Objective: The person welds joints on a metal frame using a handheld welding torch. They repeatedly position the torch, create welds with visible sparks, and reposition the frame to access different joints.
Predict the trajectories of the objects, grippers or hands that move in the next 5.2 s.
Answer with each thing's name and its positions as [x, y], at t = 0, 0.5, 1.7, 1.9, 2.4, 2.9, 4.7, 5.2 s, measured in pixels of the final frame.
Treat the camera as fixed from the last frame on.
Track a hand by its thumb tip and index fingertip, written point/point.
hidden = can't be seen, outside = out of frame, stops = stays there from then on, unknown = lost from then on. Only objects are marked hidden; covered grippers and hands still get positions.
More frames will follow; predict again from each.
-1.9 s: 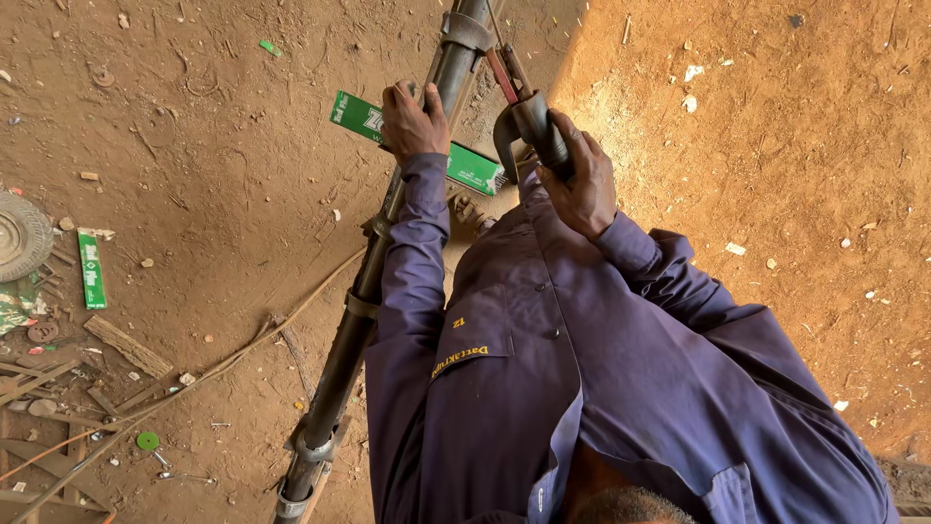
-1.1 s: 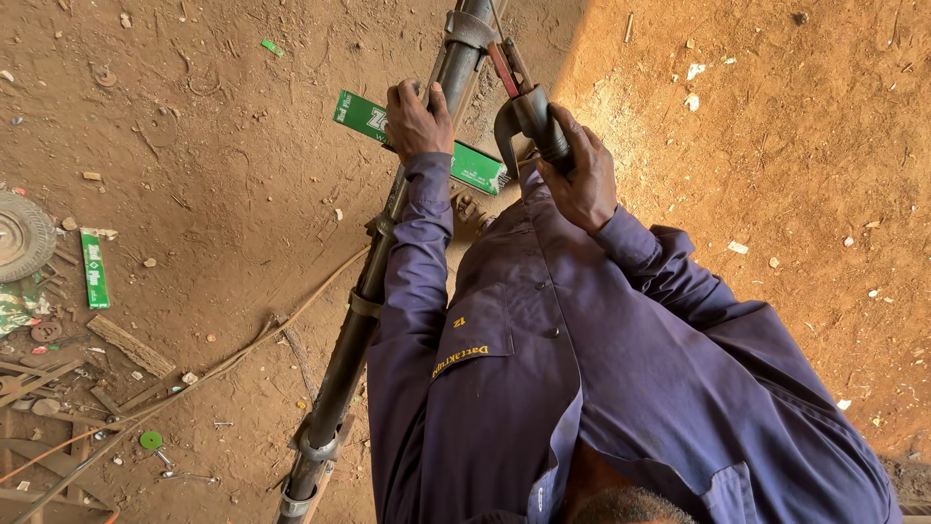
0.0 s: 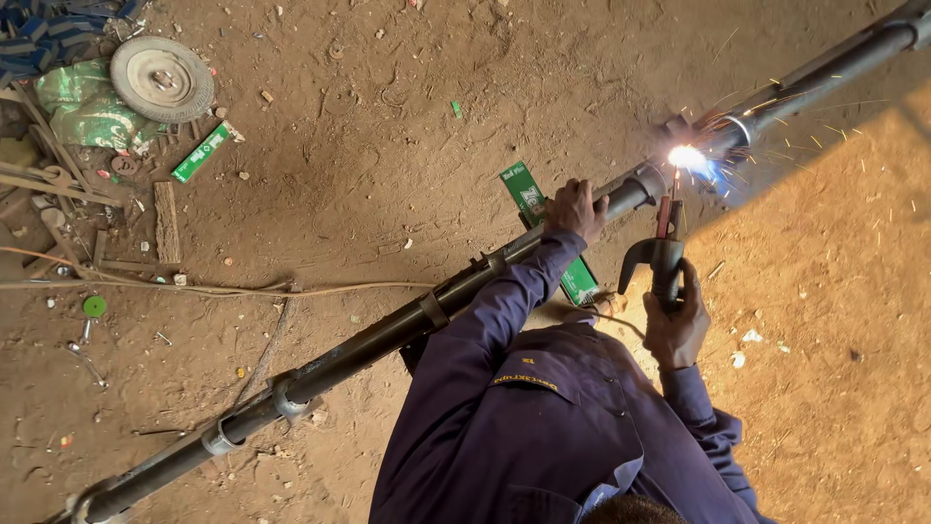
welding electrode holder with red tip: [666, 256] [663, 258] [659, 259] [659, 261] [659, 261] [658, 259] [812, 345] [853, 338]
left hand: [608, 199]/[588, 190] [608, 201]/[588, 196] [605, 205]/[584, 197] [606, 206]/[585, 199] [607, 206]/[586, 198] [608, 205]/[588, 197] [694, 214]/[682, 166] [644, 259]/[634, 227]
right hand: [649, 296]/[685, 259] [647, 298]/[682, 261] [641, 300]/[676, 263] [642, 302]/[678, 265] [641, 302]/[677, 265] [641, 300]/[675, 264] [815, 363]/[793, 353] [877, 367]/[838, 355]

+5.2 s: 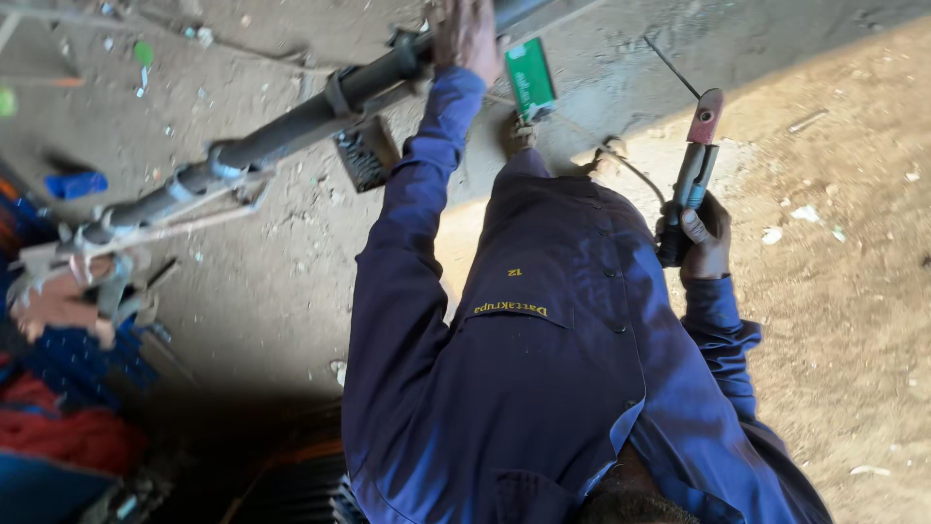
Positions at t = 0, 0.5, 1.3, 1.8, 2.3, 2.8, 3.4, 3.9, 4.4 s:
welding electrode holder with red tip: [692, 175] [615, 170] [453, 190] [439, 186] [434, 181] [435, 180] [455, 166] [461, 162] [464, 164]
left hand: [508, 33]/outside [430, 74]/[413, 13] [383, 71]/[366, 10] [386, 68]/outside [383, 68]/[362, 3] [394, 67]/[367, 2] [418, 58]/[397, 2] [418, 59]/outside [423, 59]/outside
right hand: [687, 211]/[677, 195] [607, 213]/[612, 201] [421, 235]/[454, 209] [405, 234]/[443, 206] [400, 227]/[437, 200] [400, 227]/[438, 199] [430, 202]/[459, 193] [436, 200]/[465, 190] [440, 199]/[469, 183]

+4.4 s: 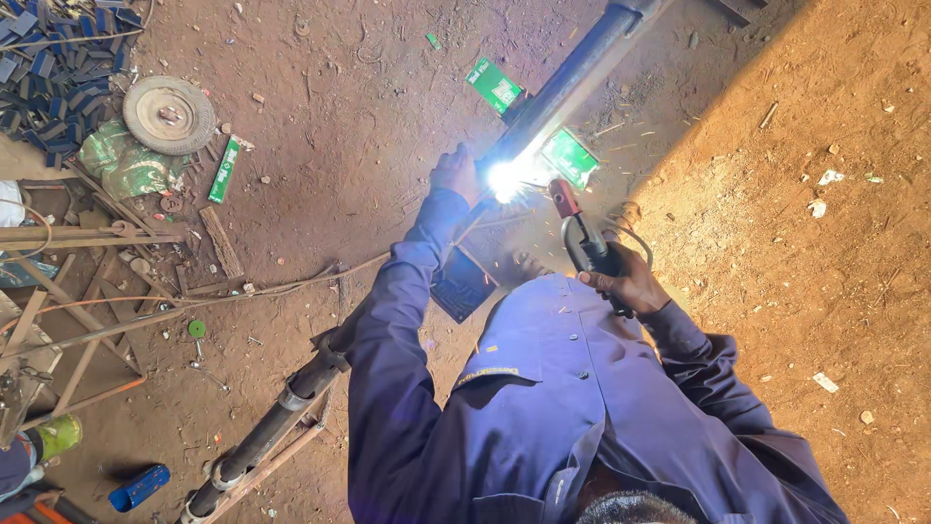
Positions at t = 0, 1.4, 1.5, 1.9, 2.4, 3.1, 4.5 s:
welding electrode holder with red tip: [585, 239] [664, 223] [673, 211] [764, 112] [747, 5] outside outside
black welding cable: [640, 240] [640, 240] [640, 240] [640, 240] [635, 172] [667, 173] [732, 114]
left hand: [494, 189]/[465, 153] [500, 191]/[469, 145] [501, 193]/[470, 148] [557, 182]/[531, 144] [705, 190]/[695, 181] [660, 205]/[653, 215] [731, 129]/[743, 148]
right hand: [582, 276]/[592, 256] [652, 256]/[660, 248] [663, 248]/[670, 237] [768, 164]/[756, 146] [822, 38]/[709, 42] outside outside

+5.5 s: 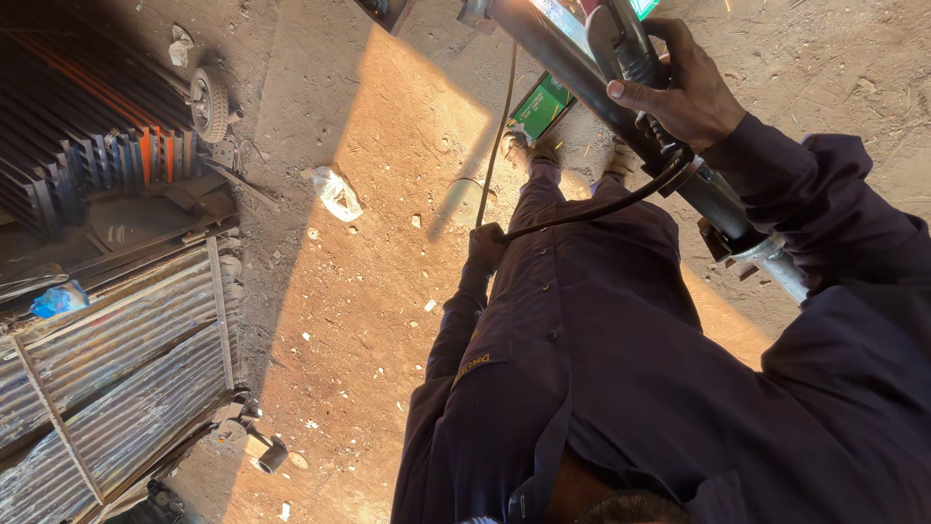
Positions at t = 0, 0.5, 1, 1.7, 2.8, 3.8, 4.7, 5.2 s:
welding electrode holder with red tip: [626, 49] [630, 50] [618, 64] [616, 63] [616, 57] [619, 51] [520, 115] [487, 161]
black welding cable: [531, 229] [536, 225] [541, 225] [541, 224] [540, 227] [539, 221] [433, 98] [433, 98]
left hand: [515, 231]/[505, 235] [519, 228]/[507, 235] [524, 226]/[508, 235] [520, 234]/[510, 231] [522, 232]/[513, 235] [519, 224]/[507, 231] [433, 122]/[423, 91] unknown
right hand: [615, 95]/[643, 27] [614, 105]/[652, 25] [607, 121]/[638, 29] [607, 118]/[638, 30] [607, 112]/[636, 27] [604, 108]/[640, 20] [495, 148]/[544, 100] [445, 206]/[514, 168]

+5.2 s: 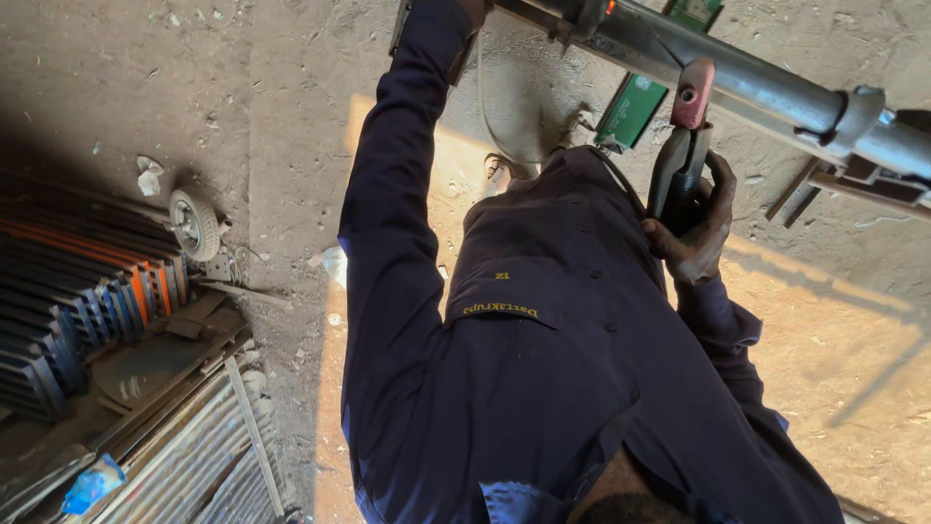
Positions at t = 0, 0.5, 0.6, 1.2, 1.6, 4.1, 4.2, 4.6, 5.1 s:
welding electrode holder with red tip: [681, 157] [677, 114] [665, 110] [585, 131] [594, 136] [626, 125] [626, 124] [591, 81] [550, 68]
right hand: [642, 221]/[710, 156] [640, 174]/[704, 113] [624, 169]/[693, 115] [534, 181]/[610, 145] [544, 184]/[620, 150] [581, 178]/[650, 129] [580, 178]/[651, 126] [560, 150]/[622, 71] [537, 139]/[577, 55]

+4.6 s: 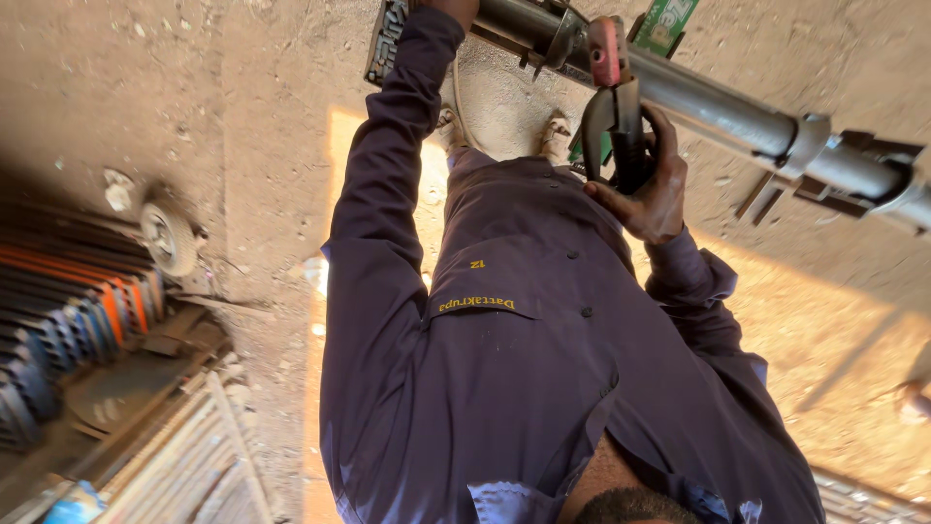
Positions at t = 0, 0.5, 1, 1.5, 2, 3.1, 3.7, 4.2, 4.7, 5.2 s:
welding electrode holder with red tip: [615, 114] [568, 97] [557, 61] [560, 54] [552, 51] [550, 40] [546, 24] [544, 20] [541, 30] [536, 37]
right hand: [584, 182]/[647, 103] [555, 167]/[597, 84] [551, 127]/[580, 39] [552, 119]/[579, 26] [549, 122]/[563, 36] [543, 104]/[572, 16] [543, 95]/[567, 6] [541, 93]/[563, 0] [539, 99]/[563, 4] [534, 105]/[554, 8]

